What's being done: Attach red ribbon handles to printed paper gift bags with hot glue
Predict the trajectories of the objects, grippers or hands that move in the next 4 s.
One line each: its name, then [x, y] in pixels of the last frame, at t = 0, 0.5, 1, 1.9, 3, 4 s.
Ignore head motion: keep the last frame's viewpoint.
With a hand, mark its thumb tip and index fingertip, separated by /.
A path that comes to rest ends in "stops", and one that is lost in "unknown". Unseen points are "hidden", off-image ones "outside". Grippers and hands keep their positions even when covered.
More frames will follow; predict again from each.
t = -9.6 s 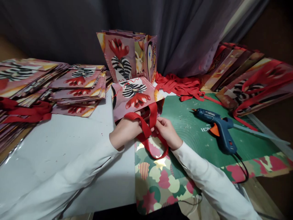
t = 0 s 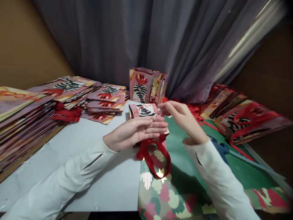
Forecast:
pink zebra-print gift bag with red ribbon handles: [146, 116] [146, 116] [146, 116] [146, 121] [149, 122] [146, 123]
left hand: [155, 120]/[166, 121] [169, 122]/[190, 130] [161, 164]/[161, 161] [147, 117]/[144, 112] [137, 145]/[142, 140] [142, 160]/[151, 151]
right hand: [162, 103]/[157, 109] [176, 145]/[181, 123] [189, 142]/[185, 130] [158, 153]/[152, 148] [149, 146]/[148, 146] [152, 180]/[147, 164]

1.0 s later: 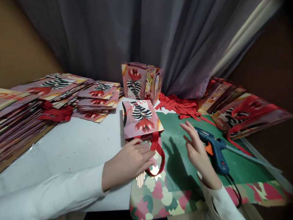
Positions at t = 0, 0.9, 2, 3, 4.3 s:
left hand: [153, 163]/[154, 159] [141, 114]/[137, 109] [130, 144]/[135, 138] [134, 159]/[144, 149] [135, 159]/[144, 150]
right hand: [183, 139]/[179, 127] [151, 151]/[145, 147] [142, 144]/[142, 144] [145, 179]/[140, 163] [160, 168]/[158, 155]

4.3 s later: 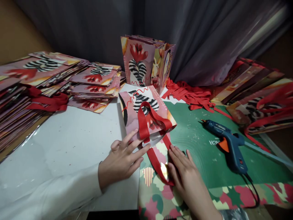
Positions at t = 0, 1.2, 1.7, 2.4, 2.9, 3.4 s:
blue hot glue gun: [230, 141] [230, 141] [231, 140] [270, 141] [289, 145] [253, 149]
left hand: [142, 156]/[152, 146] [140, 155]/[153, 146] [139, 154]/[152, 148] [139, 152]/[149, 148] [138, 152]/[151, 146] [135, 151]/[150, 146]
right hand: [170, 165]/[166, 151] [203, 143]/[198, 135] [228, 148]/[234, 155] [254, 159]/[248, 159] [264, 162]/[271, 155] [236, 163]/[244, 161]

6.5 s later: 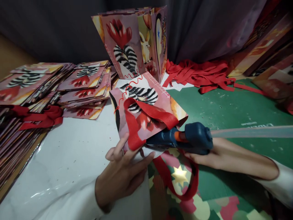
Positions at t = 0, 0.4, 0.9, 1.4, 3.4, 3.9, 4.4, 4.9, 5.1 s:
blue hot glue gun: [183, 139] [190, 136] [205, 137] hidden [212, 141] [178, 138] [173, 138] [186, 138] [187, 137]
left hand: [141, 164]/[154, 156] [143, 165]/[155, 156] [144, 165]/[154, 156] [147, 165]/[153, 158] [143, 166]/[153, 158] [137, 163]/[153, 156] [134, 165]/[154, 156] [136, 164]/[153, 156] [137, 165]/[153, 156]
right hand: [189, 155]/[183, 150] [193, 156]/[185, 145] [206, 156]/[204, 151] unknown

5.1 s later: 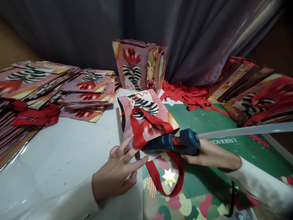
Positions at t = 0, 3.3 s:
blue hot glue gun: [178, 143] [224, 155]
left hand: [134, 167]/[149, 159] [145, 172]/[152, 160]
right hand: [184, 157]/[178, 151] [215, 177]/[233, 171]

